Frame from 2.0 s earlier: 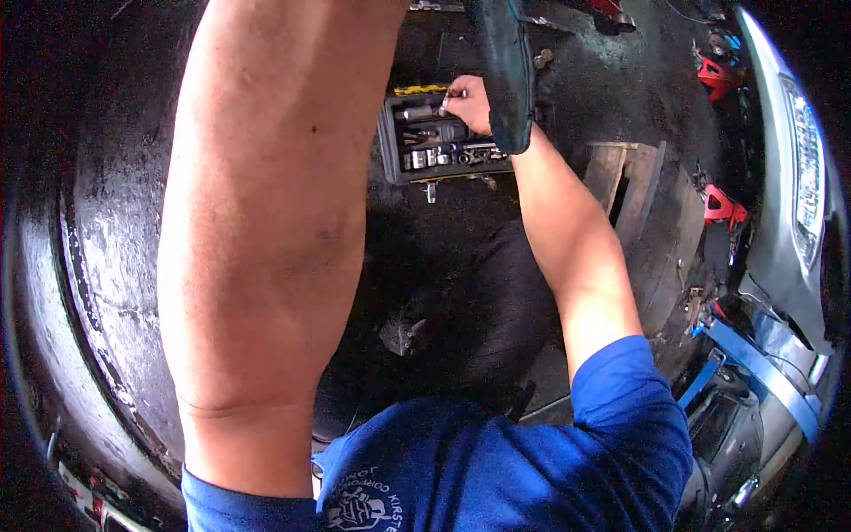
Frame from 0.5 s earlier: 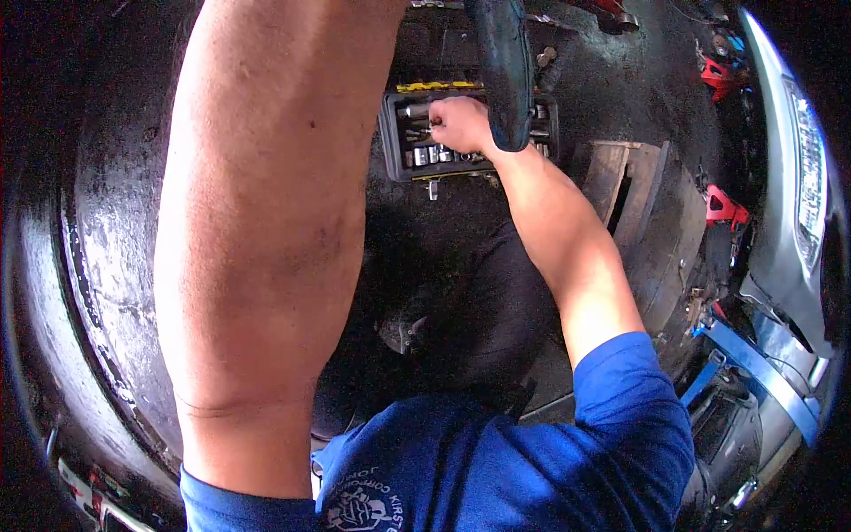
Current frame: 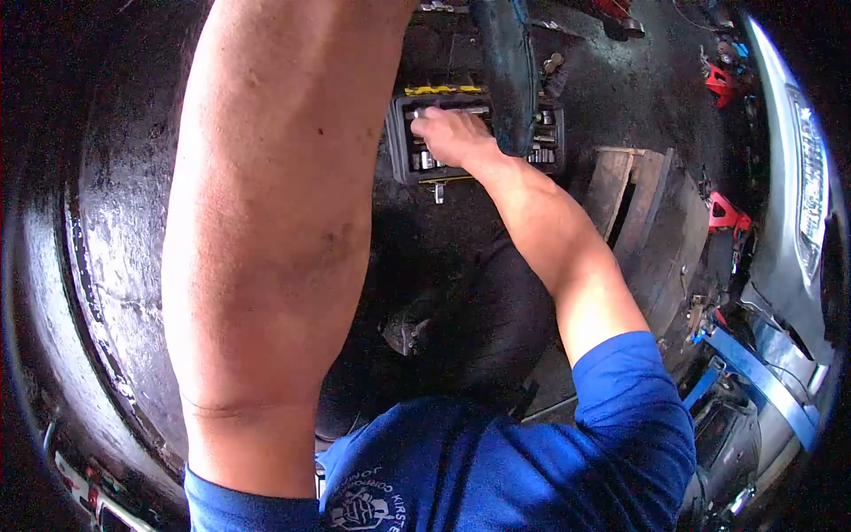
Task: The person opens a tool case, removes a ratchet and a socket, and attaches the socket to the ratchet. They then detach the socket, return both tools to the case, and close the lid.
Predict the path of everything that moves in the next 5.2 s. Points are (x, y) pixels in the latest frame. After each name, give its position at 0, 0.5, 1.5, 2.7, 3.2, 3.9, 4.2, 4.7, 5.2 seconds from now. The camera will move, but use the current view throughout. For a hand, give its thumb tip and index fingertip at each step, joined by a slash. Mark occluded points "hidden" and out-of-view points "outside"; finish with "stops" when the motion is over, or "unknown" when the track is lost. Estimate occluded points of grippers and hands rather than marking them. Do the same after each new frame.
ratchet wrench with teal handle: hidden (509, 59) (525, 10) outside outside (649, 30) (674, 48) (713, 49) (683, 37)
small chrome bit socket: hidden hidden hidden hidden (492, 93) (745, 41) hidden hidden hidden
right hand: (430, 126)/(424, 124) (429, 134)/(422, 134) (417, 127)/(429, 124) (412, 159)/(424, 127) (497, 98)/(502, 91) unknown

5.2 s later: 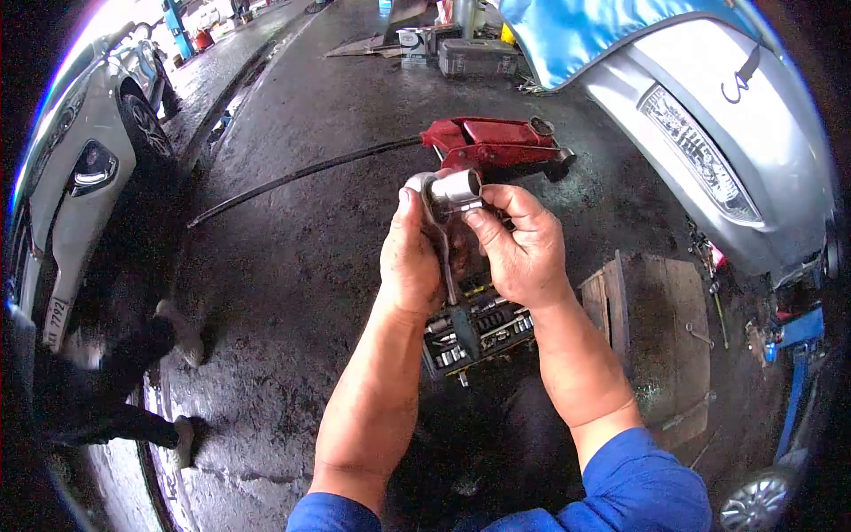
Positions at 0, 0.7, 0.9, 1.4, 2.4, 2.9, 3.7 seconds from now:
ratchet wrench with teal handle: (449, 274) (411, 285) (399, 286) (403, 295) (401, 296) (403, 297) (411, 301)
small chrome bit socket: (469, 206) (508, 238) hidden hidden hidden hidden hidden
left hand: (390, 181)/(439, 167) (346, 182)/(394, 181) (310, 190)/(366, 183) (314, 196)/(358, 190) (328, 195)/(357, 198) (325, 192)/(360, 190) (329, 189)/(360, 187)
right hand: (469, 212)/(471, 198) (509, 212)/(500, 208) (501, 253)/(495, 249) (443, 325)/(455, 327) (452, 330)/(457, 326) (455, 330)/(453, 322) (452, 316)/(445, 311)

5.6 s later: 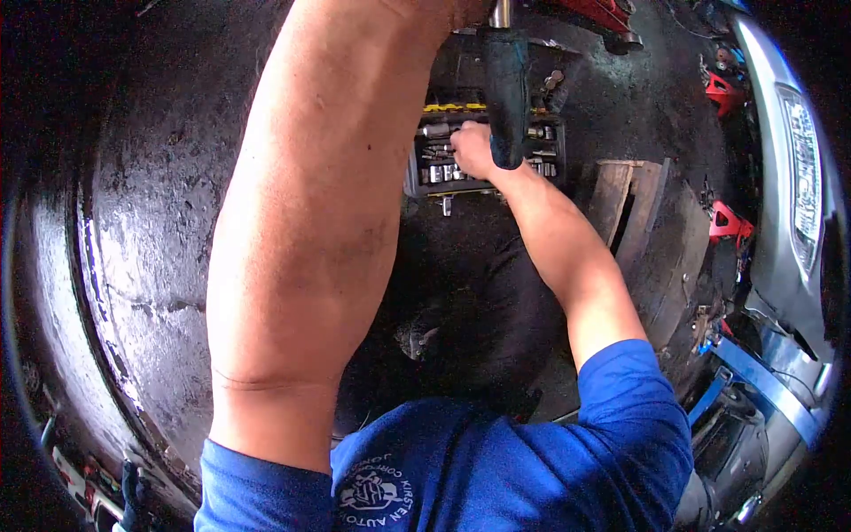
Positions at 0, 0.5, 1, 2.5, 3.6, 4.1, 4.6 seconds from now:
ratchet wrench with teal handle: (505, 69) (506, 71) (505, 73) (599, 99) (615, 126) (629, 111) (590, 68)
chrome socket: hidden hidden (428, 130) (569, 142) (536, 165) (541, 161) (571, 116)
right hand: (463, 143)/(461, 142) (458, 144)/(458, 139) (439, 144)/(433, 135) (568, 132)/(573, 136) (534, 161)/(534, 169) (537, 155)/(538, 160) (575, 124)/(575, 103)

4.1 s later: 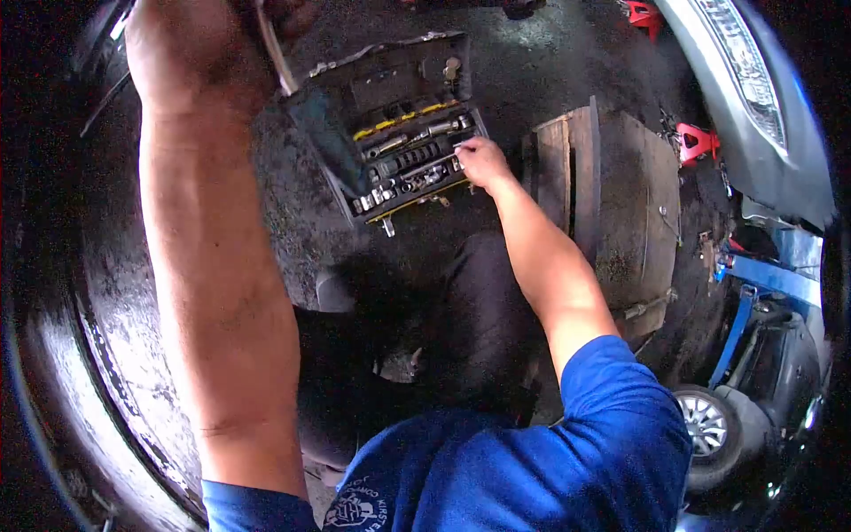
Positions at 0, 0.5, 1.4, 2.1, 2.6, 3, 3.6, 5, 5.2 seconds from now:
ratchet wrench with teal handle: (295, 93) (388, 26) (646, 188) (649, 214) stops
black and yellow tool case: (406, 141) (406, 141) (406, 141) (406, 141) (414, 135) (414, 144) (399, 137) (415, 156) (414, 157)
chrome socket: (461, 152) (422, 99) hidden (513, 186) (487, 192) (469, 196) (445, 202) (451, 207) (457, 197)
right hand: (455, 147)/(459, 152) (426, 104)/(424, 84) (644, 172)/(646, 163) (517, 182)/(520, 178) (452, 217)/(459, 203) (445, 209)/(452, 195) (440, 208)/(447, 195) (448, 208)/(442, 206) (456, 199)/(449, 194)

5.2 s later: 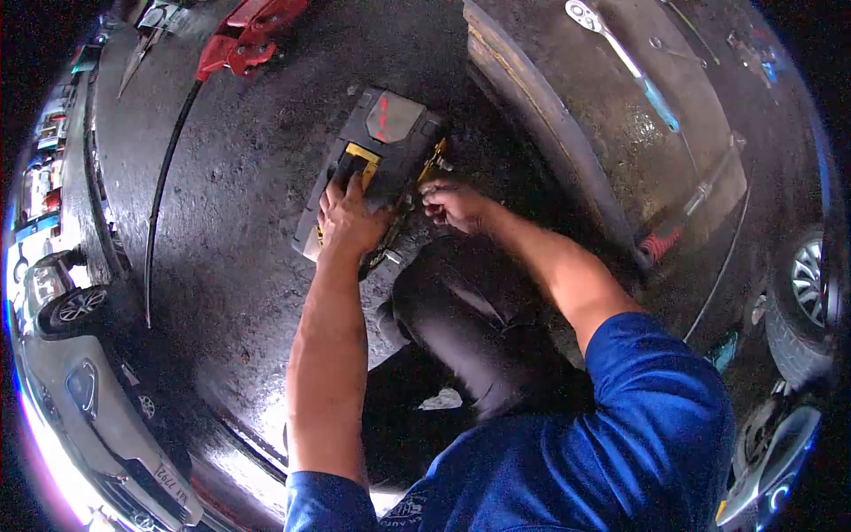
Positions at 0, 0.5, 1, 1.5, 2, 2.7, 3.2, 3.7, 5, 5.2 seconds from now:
chrome socket: (428, 190) (423, 187) (431, 176) (458, 164) (450, 160) (445, 160) (468, 160) (465, 177) hidden hidden
left hand: (386, 203)/(353, 170) (395, 200)/(354, 172) (394, 204)/(354, 179) (395, 205)/(358, 176) (398, 206)/(357, 156) (402, 179)/(385, 115) (405, 175)/(381, 112) (405, 175)/(383, 115) (384, 281)/(348, 211) (389, 271)/(348, 210)
right hand: (426, 194)/(420, 192) (419, 191)/(417, 189) (429, 189)/(420, 182) (452, 162)/(456, 164) (442, 164)/(448, 151) (438, 165)/(444, 159) (453, 163)/(444, 155) (455, 188)/(454, 171) (411, 264)/(407, 259) (404, 261)/(393, 255)

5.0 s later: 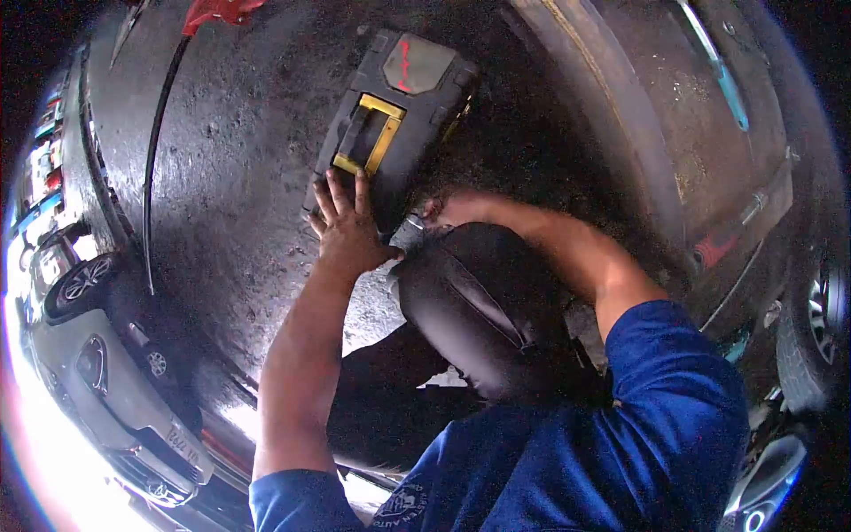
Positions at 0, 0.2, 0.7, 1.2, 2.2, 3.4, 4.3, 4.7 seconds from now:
black and yellow tool case: (392, 137) (389, 137) hidden hidden (390, 136) (385, 136) (379, 124) (411, 43)
right hand: (430, 225)/(424, 219) (422, 222)/(409, 215) (409, 221)/(414, 201) (457, 187)/(457, 170) (447, 168)/(436, 171) (463, 156)/(472, 145) (592, 191)/(642, 112) (601, 186)/(654, 101)

